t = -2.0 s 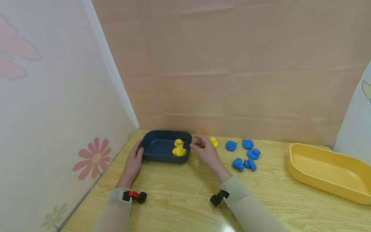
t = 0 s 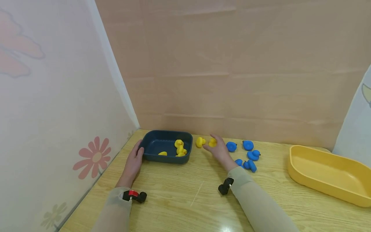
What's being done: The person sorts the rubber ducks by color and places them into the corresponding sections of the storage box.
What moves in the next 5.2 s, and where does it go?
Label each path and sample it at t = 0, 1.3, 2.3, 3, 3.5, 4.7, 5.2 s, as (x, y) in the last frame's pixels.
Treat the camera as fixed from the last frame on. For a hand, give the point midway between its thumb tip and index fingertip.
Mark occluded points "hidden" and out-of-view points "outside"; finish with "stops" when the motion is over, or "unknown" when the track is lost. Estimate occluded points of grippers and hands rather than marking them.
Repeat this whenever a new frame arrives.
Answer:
yellow rubber duck: (213, 142) (212, 142) (192, 134) (178, 143) (175, 147) (173, 151) (173, 151)
right hand: (211, 141) (214, 141) (193, 134) (179, 144) (176, 147) (199, 137) (204, 138)

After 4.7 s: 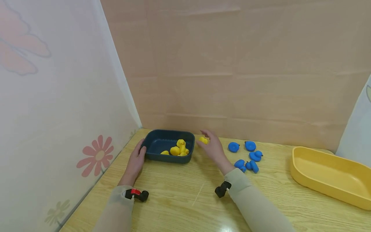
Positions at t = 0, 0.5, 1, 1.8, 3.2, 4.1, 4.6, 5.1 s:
yellow rubber duck: (203, 140) (203, 142) (202, 141) (202, 142) (204, 143) (199, 137) (188, 138) (182, 141)
right hand: (201, 137) (206, 138) (206, 140) (205, 142) (207, 144) (202, 137) (191, 139) (184, 143)

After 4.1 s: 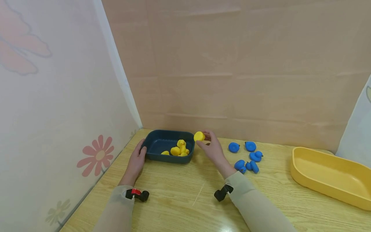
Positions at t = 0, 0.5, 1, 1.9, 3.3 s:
yellow rubber duck: (199, 137) (189, 138) (183, 141) (181, 145) (181, 144)
right hand: (202, 137) (191, 139) (185, 143) (187, 143) (198, 142)

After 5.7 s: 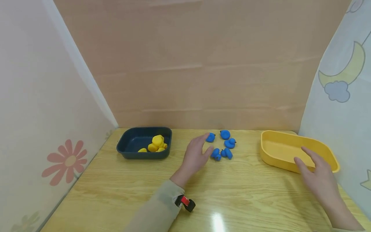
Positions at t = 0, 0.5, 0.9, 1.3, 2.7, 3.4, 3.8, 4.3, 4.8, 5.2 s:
yellow plastic tray: (298, 152) (298, 152) (298, 152) (296, 153) (270, 146) stops
blue rubber duck: (216, 154) (216, 154) (216, 154) (215, 153) (215, 154) (219, 148) (230, 143) (244, 141) (252, 143) (249, 147)
left hand: (214, 141) (221, 147) (221, 150) (220, 151) (219, 152) (224, 145) (234, 140) (250, 140) (259, 142) (257, 143)
right hand: (306, 153) (329, 157) (332, 157) (334, 157) (305, 148) stops

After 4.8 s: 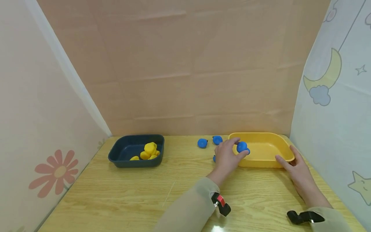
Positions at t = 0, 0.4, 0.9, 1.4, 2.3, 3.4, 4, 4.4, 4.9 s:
blue rubber duck: (214, 159) (214, 159) (214, 159) (214, 159) (218, 157) (218, 158) (219, 159) (219, 157) (228, 149)
left hand: (249, 146) (247, 147) (235, 146) (225, 149) (224, 156) (224, 159) (223, 160) (223, 157) (230, 149)

